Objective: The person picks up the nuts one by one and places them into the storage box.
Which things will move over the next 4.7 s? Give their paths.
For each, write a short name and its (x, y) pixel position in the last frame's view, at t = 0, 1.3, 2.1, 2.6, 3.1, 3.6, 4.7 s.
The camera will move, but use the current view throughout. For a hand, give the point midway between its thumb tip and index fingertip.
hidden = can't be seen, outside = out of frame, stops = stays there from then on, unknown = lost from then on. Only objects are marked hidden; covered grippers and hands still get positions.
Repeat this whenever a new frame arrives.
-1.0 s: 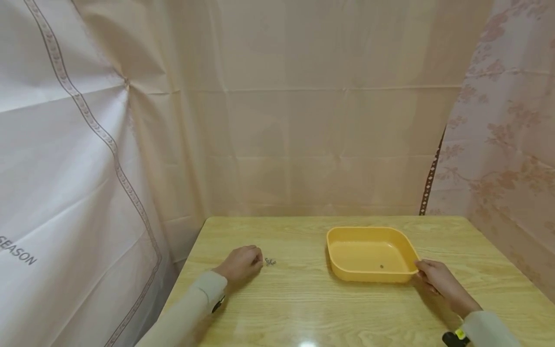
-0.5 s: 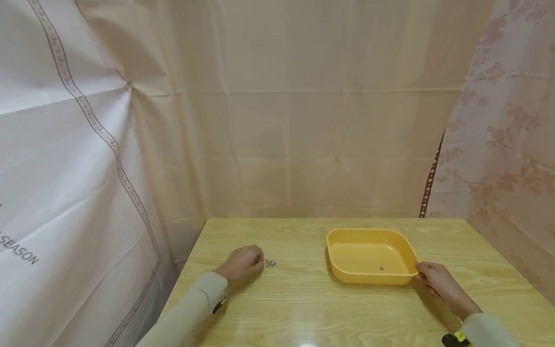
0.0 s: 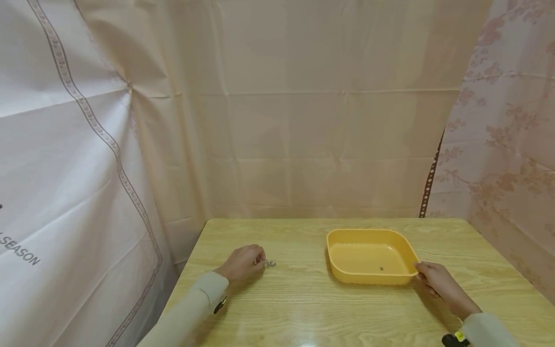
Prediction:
small metal nut: (265, 260) (272, 258) (281, 254) (288, 254) (293, 252) (299, 252) (313, 252)
left hand: (265, 262) (273, 258) (282, 256) (289, 256) (295, 254) (301, 253) (314, 253)

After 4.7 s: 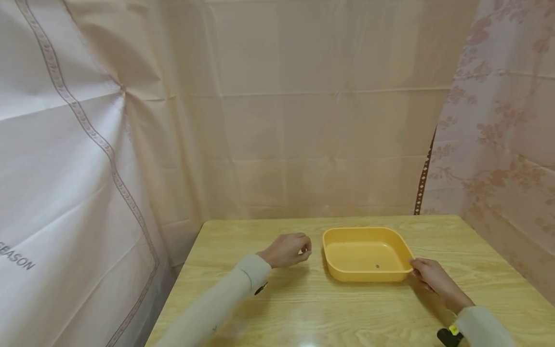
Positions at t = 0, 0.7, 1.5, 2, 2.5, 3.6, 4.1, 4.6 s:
small metal nut: (310, 252) (320, 252) (330, 255) (332, 257) (331, 258) (356, 251) stops
left hand: (311, 252) (321, 252) (331, 256) (332, 259) (331, 260) (303, 258) (284, 259) (273, 261)

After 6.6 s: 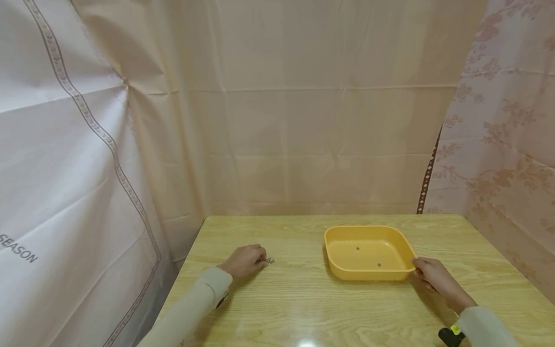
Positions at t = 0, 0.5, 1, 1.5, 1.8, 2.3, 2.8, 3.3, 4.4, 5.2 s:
small metal nut: (265, 261) (265, 259) (265, 259) (266, 258) (268, 257) (271, 256) (274, 255) (279, 252) (291, 248) (303, 248)
left hand: (267, 264) (267, 262) (266, 262) (267, 261) (269, 260) (272, 259) (275, 257) (280, 255) (292, 249) (303, 248)

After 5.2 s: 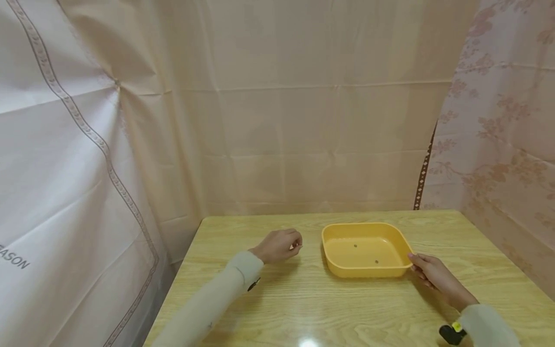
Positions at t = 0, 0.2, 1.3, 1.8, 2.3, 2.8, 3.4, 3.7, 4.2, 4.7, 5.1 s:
small metal nut: (300, 247) (302, 246) (314, 247) (319, 247) (323, 249) (328, 249) (329, 250) hidden hidden hidden hidden
left hand: (301, 247) (303, 247) (315, 247) (320, 247) (323, 249) (328, 250) (329, 252) (328, 251) (320, 252) (307, 253) (294, 256)

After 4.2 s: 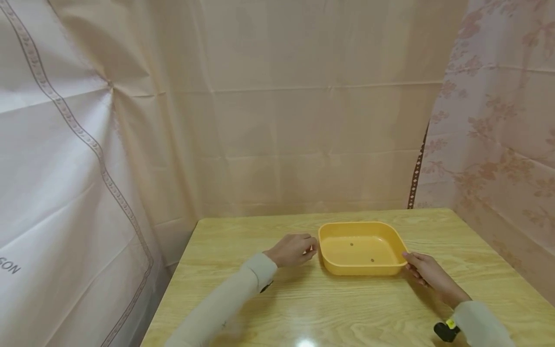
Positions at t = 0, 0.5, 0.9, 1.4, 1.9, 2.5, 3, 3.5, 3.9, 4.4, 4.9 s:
left hand: (316, 251) (304, 254) (290, 256) (277, 259) (266, 260) (259, 262) (259, 261) (259, 260) stops

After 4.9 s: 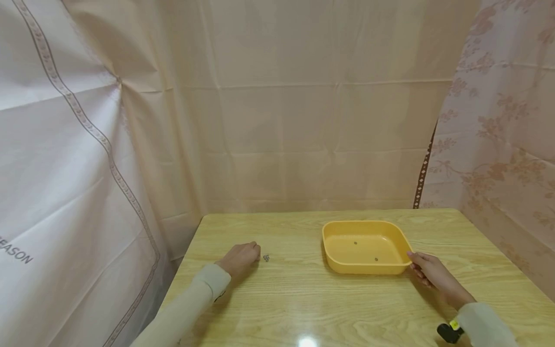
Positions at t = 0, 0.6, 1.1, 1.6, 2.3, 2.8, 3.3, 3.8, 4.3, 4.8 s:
small metal nut: (259, 257) (260, 256) (263, 255) (264, 253) (268, 252) (273, 250) (279, 250) (284, 249) (289, 249) (293, 248)
left hand: (258, 257) (261, 256) (264, 255) (266, 255) (269, 253) (273, 251) (278, 250) (284, 250) (289, 249) (294, 249)

